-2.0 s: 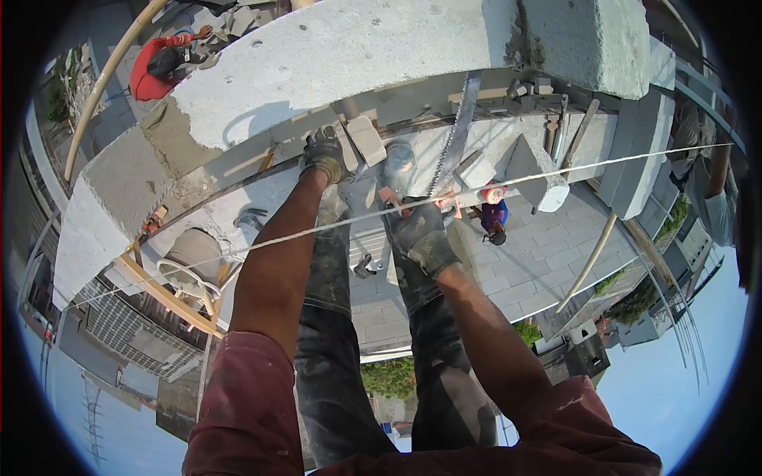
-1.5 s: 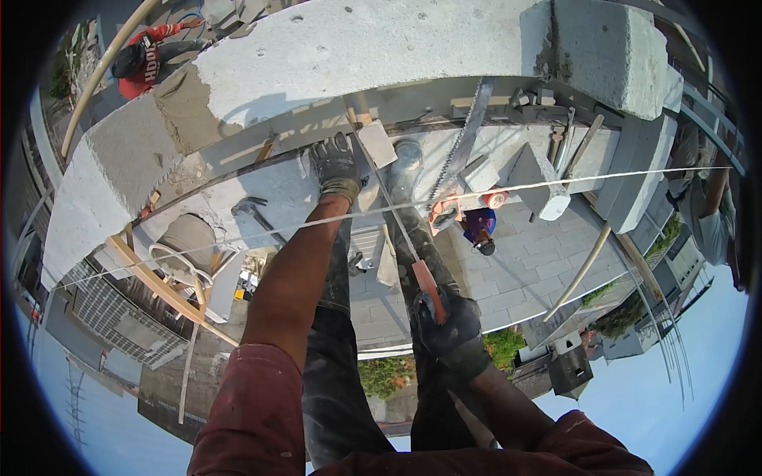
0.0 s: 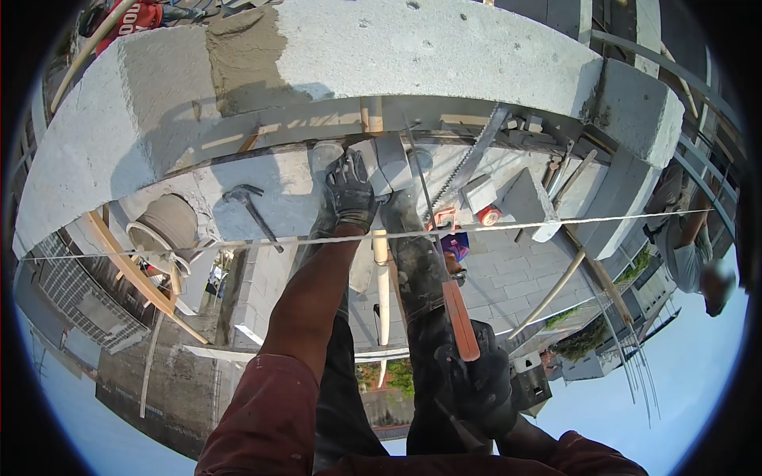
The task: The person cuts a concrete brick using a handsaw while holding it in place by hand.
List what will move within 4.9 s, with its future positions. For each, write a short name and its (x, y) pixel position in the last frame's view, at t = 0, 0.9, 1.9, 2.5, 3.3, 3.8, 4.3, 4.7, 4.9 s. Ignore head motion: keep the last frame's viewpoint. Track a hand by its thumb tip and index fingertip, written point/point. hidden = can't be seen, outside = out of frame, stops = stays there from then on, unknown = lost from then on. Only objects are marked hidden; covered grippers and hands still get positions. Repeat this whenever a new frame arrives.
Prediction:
orange-handled handsaw: (439, 244) (449, 225) (425, 235) (412, 222) (403, 203) (405, 194) (404, 197) (431, 251) (401, 174)
left hand: (372, 182)/(357, 153) (380, 167)/(375, 154) (378, 189)/(374, 146) (367, 186)/(361, 138) (372, 179)/(358, 128) (373, 175)/(360, 125) (368, 181)/(359, 134) (372, 180)/(361, 136) (374, 181)/(370, 148)
right hand: (442, 356)/(454, 332) (466, 314)/(466, 309) (439, 301)/(443, 285) (430, 261)/(431, 258) (415, 231)/(420, 227) (415, 217)/(423, 218) (412, 231)/(420, 224) (441, 294)/(444, 293) (414, 210)/(417, 216)

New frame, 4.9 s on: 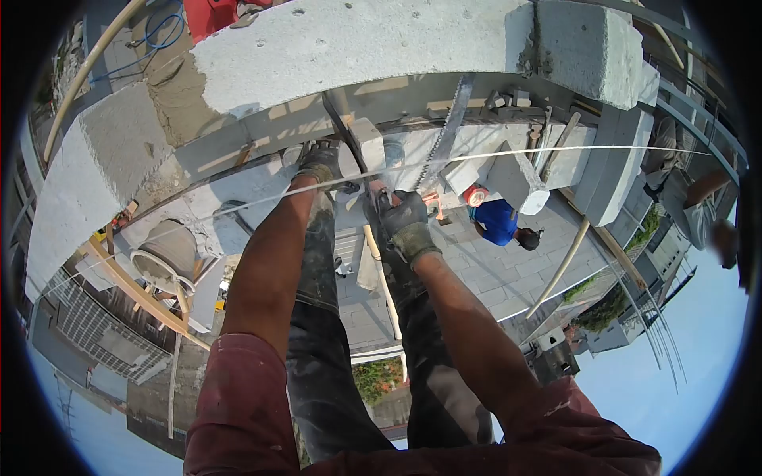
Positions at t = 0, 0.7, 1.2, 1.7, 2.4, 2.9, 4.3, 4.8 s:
small grey concrete brick: (360, 148) (335, 181) (341, 184) (334, 197) (325, 177) (344, 173) (333, 138) (340, 123)
orange-handled handsaw: (363, 167) (415, 180) (511, 216) (519, 245) (498, 199) (472, 169) (465, 161) (601, 230)
left hand: (346, 178)/(338, 147) (352, 196)/(338, 154) (375, 201)/(361, 176) (352, 225)/(335, 182) (340, 207)/(331, 166) (368, 196)/(364, 164) (348, 147)/(353, 129) (353, 135)/(356, 116)
right hand: (381, 199)/(386, 206) (404, 211)/(404, 220) (467, 252)/(460, 254) (487, 309)/(488, 308) (447, 233)/(460, 235) (386, 168)/(404, 168) (436, 170)/(440, 171) (596, 248)/(600, 248)

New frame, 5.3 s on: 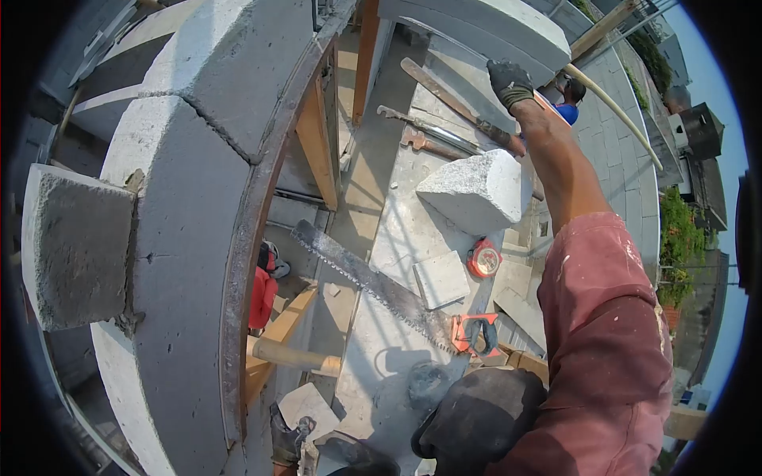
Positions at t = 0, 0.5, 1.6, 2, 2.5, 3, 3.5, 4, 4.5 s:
small grey concrete brick: (308, 412) (312, 408) (322, 426) (346, 406) (346, 406) (350, 419) (361, 421) (352, 419) (354, 421)
orange-handled handsaw: (532, 94) (480, 94) hidden hidden hidden (490, 97) stops
claw hammer: hidden hidden outside outside outside (287, 429) (391, 355) (402, 357) (398, 355)
left hand: (311, 413)/(292, 396) (313, 418)/(293, 399) (294, 474)/(284, 463) outside outside (305, 440)/(311, 434) (371, 449)/(365, 427) (373, 445)/(356, 418) (364, 449)/(334, 420)
right hand: (494, 69)/(493, 67) (471, 76)/(466, 70) (326, 400)/(323, 399) (324, 414)/(316, 411) (312, 405)/(306, 397) (339, 451)/(301, 437) (384, 363)/(392, 343) (412, 364)/(413, 353) (410, 373)/(414, 357)

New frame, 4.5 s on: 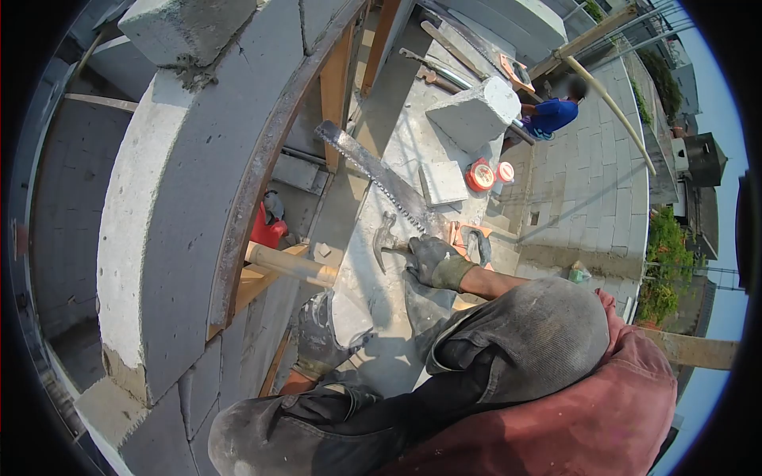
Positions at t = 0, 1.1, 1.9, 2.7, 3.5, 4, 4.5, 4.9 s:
small grey concrete brick: (349, 319) (320, 324) (330, 257) (342, 208) (334, 280) stops
rusty machete: (455, 51) (455, 51) (455, 51) (545, 57) (357, 231) (353, 266) (344, 261) (346, 264)
left hand: (359, 342)/(333, 298) (329, 350)/(285, 326) (341, 281)/(311, 216) (364, 227)/(329, 175) (369, 301)/(313, 264) stops
right hand: (411, 266)/(416, 251) (345, 247)/(324, 248) (499, 89)/(499, 80) (556, 80)/(563, 69) (429, 291)/(421, 282) (411, 292)/(408, 285) (403, 293)/(399, 291) (407, 289)/(407, 283)

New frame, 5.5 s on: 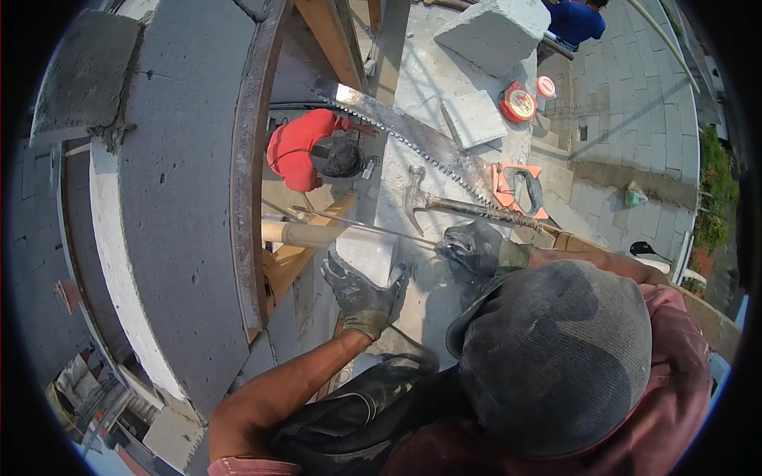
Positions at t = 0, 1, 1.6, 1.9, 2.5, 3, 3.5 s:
rusty machete: (379, 230) (460, 118) (466, 129) stops
round red tape measure: (517, 102) (517, 102) (517, 106) (584, 16) hidden hidden hidden
left hand: (404, 274)/(334, 252) (399, 278)/(344, 245) (399, 278)/(344, 245) (398, 275)/(352, 246) (399, 273)/(349, 240) (401, 280)/(350, 244) (399, 273)/(340, 244)
right hand: (444, 252)/(453, 253) (492, 196)/(502, 169) (513, 122)/(516, 89) (572, 4)/(590, 4) unknown

